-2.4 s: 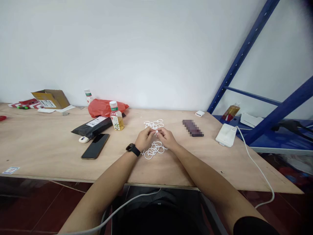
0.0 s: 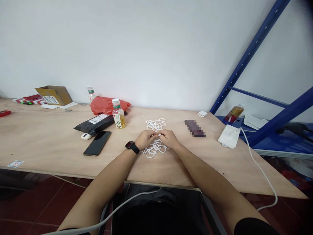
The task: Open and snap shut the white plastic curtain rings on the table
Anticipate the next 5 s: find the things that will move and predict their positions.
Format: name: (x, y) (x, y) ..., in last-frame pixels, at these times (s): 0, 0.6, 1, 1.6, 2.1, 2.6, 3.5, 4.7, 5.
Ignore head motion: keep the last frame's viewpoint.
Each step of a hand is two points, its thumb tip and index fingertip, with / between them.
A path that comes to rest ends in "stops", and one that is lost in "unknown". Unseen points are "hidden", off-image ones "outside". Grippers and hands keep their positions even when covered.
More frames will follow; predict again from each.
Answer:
left hand: (158, 136)/(159, 138) (151, 136)/(150, 136) (156, 137)/(158, 137) (157, 133)/(159, 133) (159, 135)/(159, 135) (159, 135)/(160, 135) (155, 131)/(157, 128) (156, 133)/(158, 134) (155, 133)/(155, 131)
right hand: (161, 136)/(159, 139) (161, 133)/(163, 139) (159, 132)/(157, 132) (160, 134)/(156, 130) (160, 134)/(157, 132) (162, 134)/(158, 133) (161, 130)/(159, 128) (156, 132)/(156, 133) (154, 132)/(153, 134)

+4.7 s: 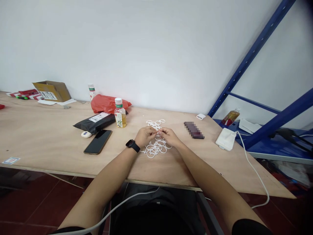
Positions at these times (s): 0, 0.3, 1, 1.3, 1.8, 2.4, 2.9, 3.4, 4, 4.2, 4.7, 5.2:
white plastic curtain ring: hidden hidden hidden hidden (168, 133) (161, 132) (159, 133) (157, 134) hidden hidden hidden hidden
left hand: (157, 133)/(159, 134) (156, 133)/(156, 131) (150, 130)/(153, 128) (150, 129)/(153, 128) (153, 129)/(154, 126) (157, 132)/(156, 129) (157, 135)/(159, 133) (153, 134)/(156, 134) (155, 134)/(157, 130) (158, 133)/(160, 130) (159, 132)/(159, 137) (153, 127)/(153, 128)
right hand: (157, 132)/(157, 133) (156, 132)/(155, 134) (163, 128)/(160, 127) (163, 132)/(160, 131) (170, 130)/(170, 130) (158, 134)/(158, 131) (159, 135)/(158, 136) (157, 136)/(156, 136) (162, 131)/(162, 129) (160, 133)/(158, 130) (162, 133)/(157, 131) (168, 132)/(162, 133)

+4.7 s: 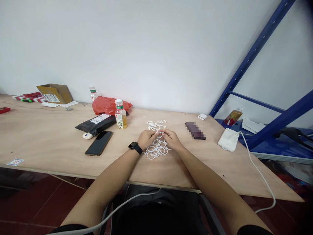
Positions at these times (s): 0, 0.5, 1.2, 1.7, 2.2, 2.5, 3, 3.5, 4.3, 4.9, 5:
left hand: (159, 133)/(159, 137) (154, 127)/(154, 128) (148, 132)/(147, 133) (149, 126)/(148, 128) (151, 123)/(149, 128) (153, 126)/(152, 124) (152, 124)/(153, 123) (151, 125)/(154, 124) (149, 127)/(154, 126) (154, 131)/(157, 131) (155, 134)/(158, 136)
right hand: (163, 134)/(158, 131) (168, 133)/(163, 133) (168, 134)/(162, 136) (168, 134)/(162, 130) (167, 133)/(161, 131) (166, 134)/(162, 132) (166, 136)/(161, 137) (165, 137)/(159, 138) (165, 137)/(159, 138) (165, 135)/(161, 132) (164, 135)/(161, 132)

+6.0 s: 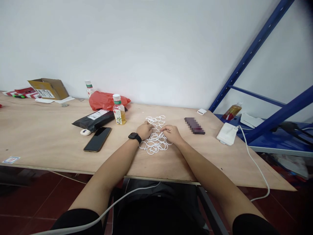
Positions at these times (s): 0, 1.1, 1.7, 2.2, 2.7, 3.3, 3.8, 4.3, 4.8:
white plastic curtain ring: hidden (165, 126) (167, 125) (166, 127) (166, 128) (164, 133) hidden hidden hidden
left hand: (151, 129)/(154, 127) (149, 130)/(152, 127) (150, 125)/(151, 126) (152, 122)/(151, 123) (148, 123)/(151, 121) (148, 125)/(152, 126) (152, 130)/(156, 131) (144, 129)/(146, 127) (149, 122)/(148, 122)
right hand: (165, 131)/(160, 131) (167, 125)/(167, 123) (169, 123)/(169, 122) (169, 126)/(169, 124) (171, 127)/(170, 126) (167, 130)/(164, 128) (167, 124)/(164, 122) (168, 124)/(165, 124) (166, 126)/(163, 124)

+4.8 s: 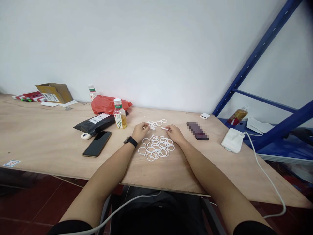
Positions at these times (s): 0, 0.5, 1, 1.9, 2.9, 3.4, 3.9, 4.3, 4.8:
white plastic curtain ring: hidden hidden hidden hidden hidden hidden hidden (161, 127) (168, 121)
left hand: (149, 127)/(149, 127) (152, 127)/(151, 127) (149, 127)/(152, 127) (147, 127)/(152, 128) (152, 132)/(153, 136) (152, 128)/(153, 124) (152, 128)/(154, 126) (150, 127)/(151, 126) (146, 125)/(149, 126)
right hand: (168, 131)/(165, 128) (167, 129)/(165, 127) (167, 130)/(164, 130) (171, 129)/(168, 129) (164, 127)/(163, 123) (160, 126)/(159, 122) (161, 124)/(161, 123) (164, 129)/(161, 127) (167, 124)/(167, 125)

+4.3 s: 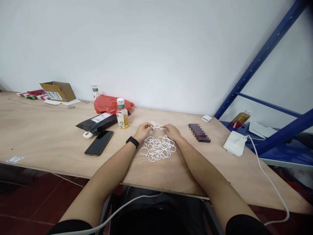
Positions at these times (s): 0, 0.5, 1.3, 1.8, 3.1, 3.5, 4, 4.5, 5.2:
white plastic curtain ring: (162, 127) (169, 122) (168, 127) (159, 128) hidden hidden hidden hidden hidden
left hand: (152, 127)/(153, 126) (147, 126)/(151, 127) (154, 135)/(156, 136) (159, 131)/(159, 130) (148, 124)/(150, 122) (149, 124)/(151, 122) (148, 125)/(151, 124) (146, 126)/(149, 127) (154, 134)/(156, 132)
right hand: (165, 130)/(162, 127) (168, 125)/(168, 126) (170, 126)/(165, 124) (162, 127)/(157, 123) (169, 132)/(166, 130) (169, 128)/(168, 128) (170, 128)/(168, 126) (173, 127)/(169, 128) (171, 128)/(167, 129)

